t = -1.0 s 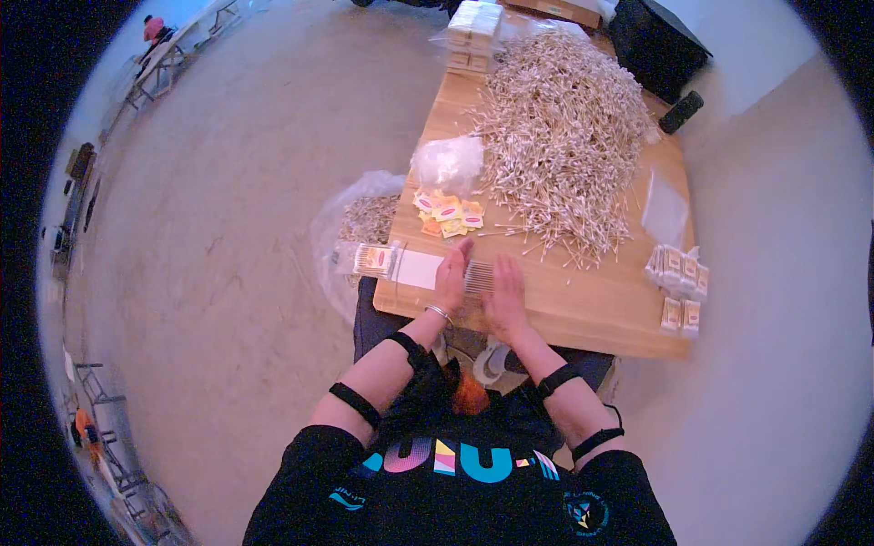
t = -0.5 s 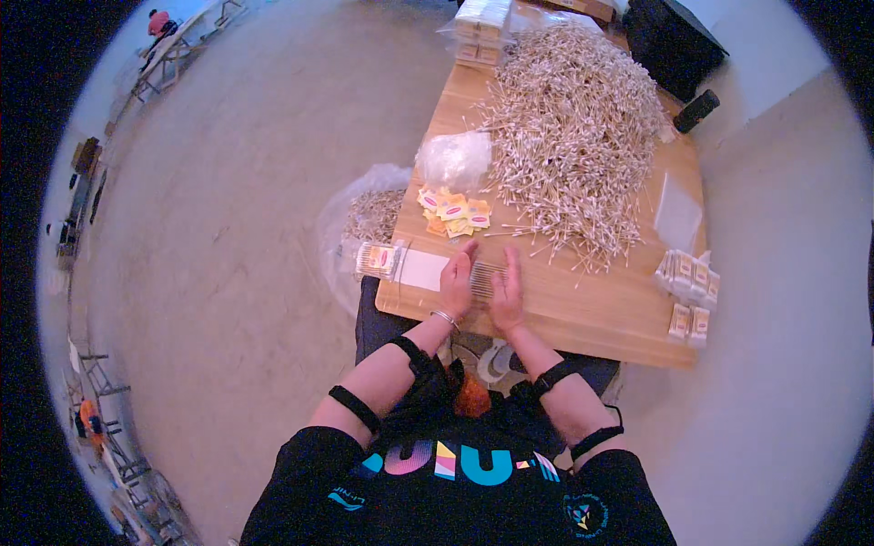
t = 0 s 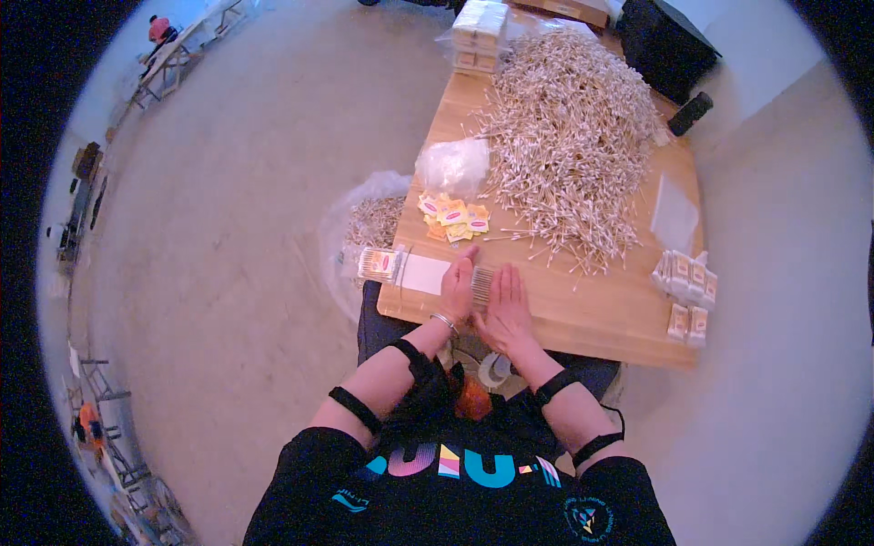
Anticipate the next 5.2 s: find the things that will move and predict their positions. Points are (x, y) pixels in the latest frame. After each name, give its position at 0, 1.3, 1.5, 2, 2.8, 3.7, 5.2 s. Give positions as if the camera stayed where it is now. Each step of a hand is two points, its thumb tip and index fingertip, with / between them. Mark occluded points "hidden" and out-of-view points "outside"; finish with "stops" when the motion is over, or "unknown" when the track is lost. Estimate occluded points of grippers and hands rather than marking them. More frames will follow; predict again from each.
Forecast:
left hand: (466, 258)/(473, 249) (451, 255)/(462, 245) (459, 256)/(470, 247) (469, 260)/(474, 249) (481, 327)/(482, 292) (486, 326)/(480, 285) (486, 307)/(480, 276)

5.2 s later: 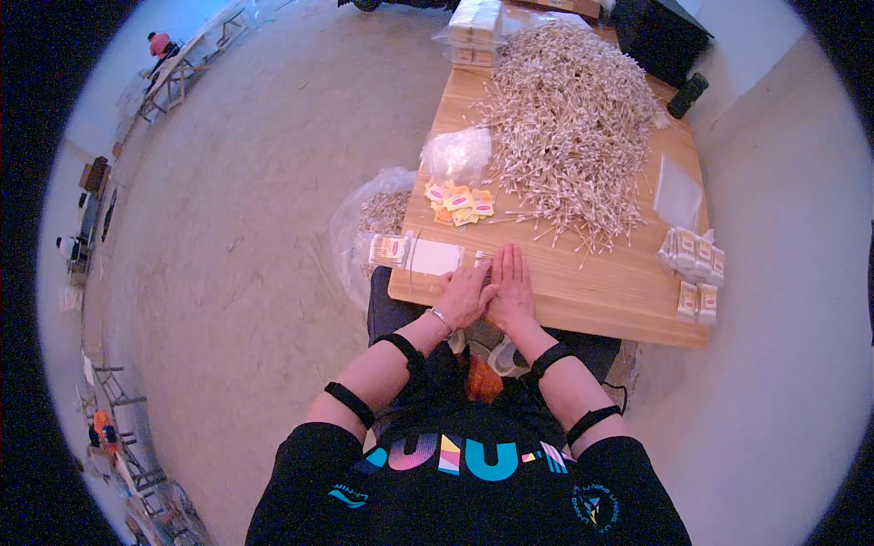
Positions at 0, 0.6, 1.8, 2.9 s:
bunch of cotton swabs: (489, 263) (488, 265) (485, 266) (435, 260)
left hand: (494, 290)/(488, 260) (486, 283)/(489, 256) (486, 280)/(488, 257) (419, 242)/(424, 231)
right hand: (487, 288)/(501, 251) (485, 286)/(502, 250) (485, 294)/(501, 254) (429, 281)/(450, 245)

